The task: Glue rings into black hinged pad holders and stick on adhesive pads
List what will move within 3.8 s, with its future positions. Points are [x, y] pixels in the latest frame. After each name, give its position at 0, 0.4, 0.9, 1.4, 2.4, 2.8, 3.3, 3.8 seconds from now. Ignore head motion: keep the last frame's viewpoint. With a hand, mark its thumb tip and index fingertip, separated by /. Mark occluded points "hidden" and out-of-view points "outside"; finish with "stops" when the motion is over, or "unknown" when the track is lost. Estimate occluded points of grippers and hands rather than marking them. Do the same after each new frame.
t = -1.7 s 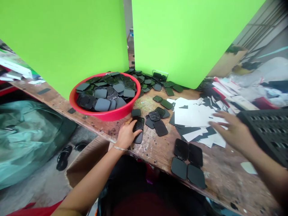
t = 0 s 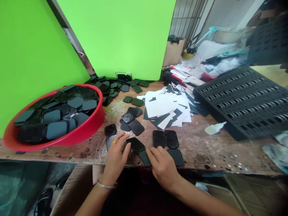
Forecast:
black hinged pad holder: [174, 148] [172, 148] [179, 149] stops
black hinged pad holder: [160, 145] [159, 149] [167, 149] [166, 146] stops
black hinged pad holder: [140, 151] [145, 155] [152, 147] stops
black hinged pad holder: [133, 122] [133, 122] [133, 122] [132, 122] [134, 151] [135, 151] [138, 148] [138, 148]
black hinged pad holder: [111, 136] [111, 136] [111, 136] [111, 136] [110, 138] [109, 138] [119, 144] [119, 153]
left hand: [130, 144]/[131, 137] [147, 158]/[148, 143] [161, 155]/[160, 138] [135, 143]/[135, 133] [116, 146]/[110, 133] [115, 144]/[109, 133] [119, 158]/[115, 133] [106, 148]/[109, 141]
right hand: [151, 160]/[144, 151] [166, 155]/[162, 142] [174, 154]/[172, 137] [151, 129]/[147, 127] [138, 150]/[137, 149] [138, 156]/[135, 149] [143, 155]/[140, 142] [124, 162]/[117, 155]

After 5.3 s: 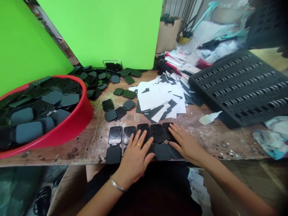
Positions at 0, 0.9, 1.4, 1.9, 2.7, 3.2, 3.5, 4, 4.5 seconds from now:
small white glue bottle: [209, 118] [208, 116] [193, 123] [184, 117] [185, 117] [184, 124] [176, 118] [188, 117] [170, 116]
left hand: [150, 153]/[152, 138] [181, 152]/[178, 138] [181, 153]/[178, 138] [182, 153]/[178, 138] [181, 153]/[178, 138] [181, 153]/[178, 138] [181, 153]/[178, 138] [182, 156]/[179, 137] [162, 152]/[161, 140]
right hand: [171, 142]/[168, 127] [206, 120]/[214, 115] [193, 126]/[191, 121] [182, 116]/[181, 118] [181, 116]/[184, 120] [179, 124]/[184, 128] [172, 119]/[179, 122] [184, 114]/[185, 117] [165, 115]/[168, 118]

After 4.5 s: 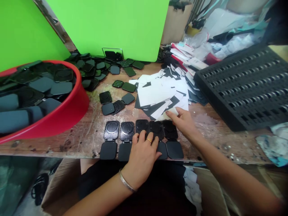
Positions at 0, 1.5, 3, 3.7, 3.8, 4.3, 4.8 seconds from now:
small white glue bottle: [171, 113] [153, 115] [145, 116] [124, 126] [119, 129] [128, 119] [114, 118]
left hand: [160, 151]/[159, 138] [145, 150]/[144, 138] [135, 153]/[136, 138] [128, 155]/[127, 142] [128, 155]/[128, 142] [128, 155]/[128, 142] [112, 153]/[112, 140]
right hand: [166, 112]/[169, 116] [153, 112]/[157, 116] [147, 112]/[151, 115] [129, 123]/[139, 125] [125, 125]/[135, 128] [132, 116]/[141, 119] [119, 113]/[125, 116]

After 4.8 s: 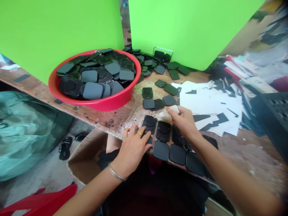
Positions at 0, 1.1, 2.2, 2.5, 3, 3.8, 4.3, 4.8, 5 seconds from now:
small white glue bottle: [169, 112] [155, 109] [263, 145] [262, 148] stops
thin silver ring: hidden hidden hidden hidden hidden [232, 145] [213, 140] [217, 141] [217, 141]
right hand: [167, 109]/[168, 114] [151, 109]/[157, 113] [254, 146]/[258, 144] outside outside [244, 146]/[239, 147] [223, 141]/[221, 141] outside outside

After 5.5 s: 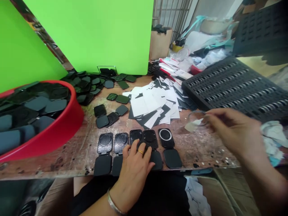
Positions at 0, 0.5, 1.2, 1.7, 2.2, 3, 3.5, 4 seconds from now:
thin silver ring: hidden hidden hidden hidden [186, 116] [136, 138] stops
left hand: [153, 161]/[152, 149] [153, 162]/[152, 150] [150, 158]/[151, 149] [140, 154]/[142, 145] [138, 159]/[138, 149] [139, 160]/[137, 148] [133, 155]/[135, 144] [113, 154]/[114, 142]

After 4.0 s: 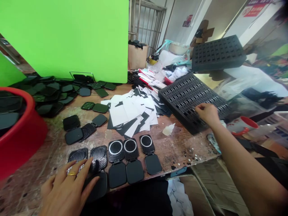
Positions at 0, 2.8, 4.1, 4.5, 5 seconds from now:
thin silver ring: hidden [130, 128] [70, 164] stops
left hand: [87, 175]/[89, 160] [74, 198]/[78, 178] [74, 190]/[75, 173] [84, 179]/[85, 161] [94, 163]/[98, 152]
right hand: [197, 108]/[196, 110] [133, 126]/[138, 120] [103, 148]/[104, 150] [125, 123]/[123, 121] [136, 100]/[136, 104]

